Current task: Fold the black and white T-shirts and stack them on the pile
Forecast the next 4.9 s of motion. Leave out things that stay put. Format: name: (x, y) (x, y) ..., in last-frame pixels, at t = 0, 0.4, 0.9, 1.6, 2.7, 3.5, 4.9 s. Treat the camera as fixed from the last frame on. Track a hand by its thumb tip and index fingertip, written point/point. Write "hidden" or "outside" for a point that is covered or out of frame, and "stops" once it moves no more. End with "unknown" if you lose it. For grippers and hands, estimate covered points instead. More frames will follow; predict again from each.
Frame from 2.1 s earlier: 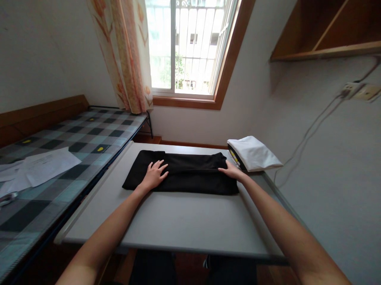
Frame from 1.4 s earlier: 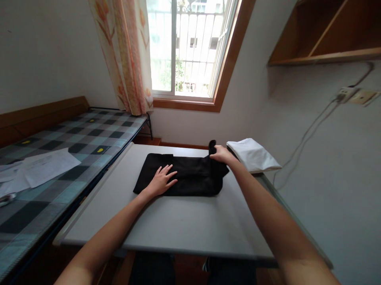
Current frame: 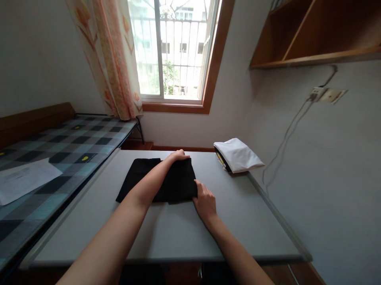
left hand: (190, 158)/(184, 160) (195, 157)/(193, 155) (188, 154)/(182, 157) (180, 162)/(177, 159) (193, 182)/(193, 170) (178, 167)/(177, 164) (167, 166)/(165, 168)
right hand: (197, 195)/(194, 181) (199, 193)/(192, 181) (199, 191)/(192, 183) (186, 194)/(181, 190) (191, 173)/(190, 166) (186, 184)/(188, 172) (185, 184)/(187, 173)

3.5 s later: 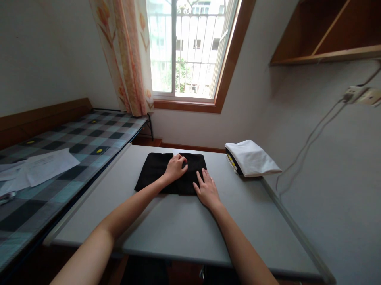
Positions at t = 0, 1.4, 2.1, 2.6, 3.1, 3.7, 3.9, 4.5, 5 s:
left hand: (187, 165)/(186, 163) (176, 164)/(174, 165) (178, 174)/(178, 165) stops
right hand: (194, 183)/(197, 172) (194, 183)/(195, 172) (178, 177)/(181, 167) (177, 172)/(177, 165) (180, 173)/(179, 166) (180, 170)/(181, 164) (180, 167)/(182, 159) (183, 158)/(185, 153) (183, 163)/(186, 157)

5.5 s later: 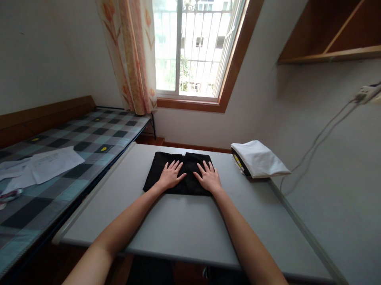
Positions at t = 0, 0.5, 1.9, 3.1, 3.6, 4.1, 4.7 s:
black T-shirt: (182, 173) (182, 174) (187, 173) (193, 168) stops
left hand: (186, 174)/(183, 164) (157, 160)/(153, 161) (176, 168)/(175, 162) (192, 179)/(200, 175) (181, 179)/(188, 169) (183, 180)/(188, 172) (174, 165)/(174, 166)
right hand: (194, 173)/(197, 164) (215, 169)/(217, 174) (189, 165)/(187, 162) (214, 171)/(213, 166) (213, 170)/(214, 172) (212, 174)/(213, 176) (212, 172)/(215, 180)

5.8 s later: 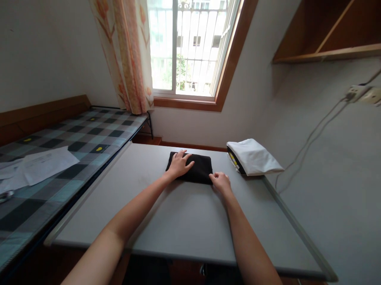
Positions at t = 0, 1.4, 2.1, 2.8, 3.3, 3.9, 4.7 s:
left hand: (193, 162)/(191, 156) (187, 165)/(185, 156) (185, 166)/(180, 157) (185, 166)/(180, 157) (182, 165)/(181, 159) stops
right hand: (210, 175)/(212, 182) (195, 165)/(200, 158) (196, 166)/(201, 159) (199, 168)/(200, 162) stops

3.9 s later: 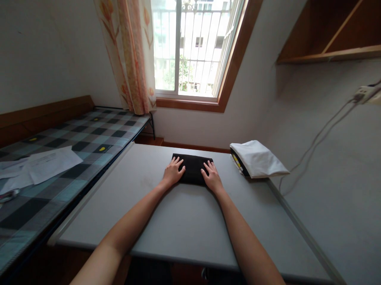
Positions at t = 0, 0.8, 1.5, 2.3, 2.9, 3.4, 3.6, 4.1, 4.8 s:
black T-shirt: (193, 169) (193, 169) (193, 169) (192, 169) (192, 169) (193, 169) (194, 172) (196, 174) (256, 122)
left hand: (184, 167)/(184, 160) (184, 167)/(184, 160) (184, 167)/(184, 160) (199, 186)/(203, 173) (199, 181)/(203, 177) (197, 179)/(201, 175) (200, 185)/(204, 182) (205, 190)/(207, 187) (203, 189)/(208, 186)
right hand: (202, 170)/(203, 163) (202, 170)/(202, 163) (202, 169)/(203, 163) (213, 169)/(214, 168) (213, 167)/(214, 169) unknown

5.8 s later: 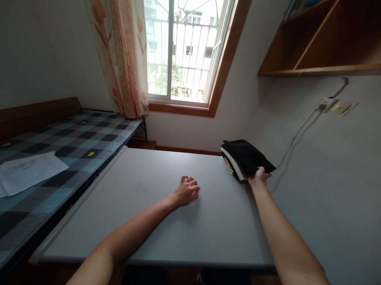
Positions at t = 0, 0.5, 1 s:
left hand: (197, 191)/(199, 192) (196, 189)/(198, 185) (182, 174)/(178, 164)
right hand: (257, 162)/(256, 158) (256, 171)/(265, 164) (200, 172)/(201, 168)

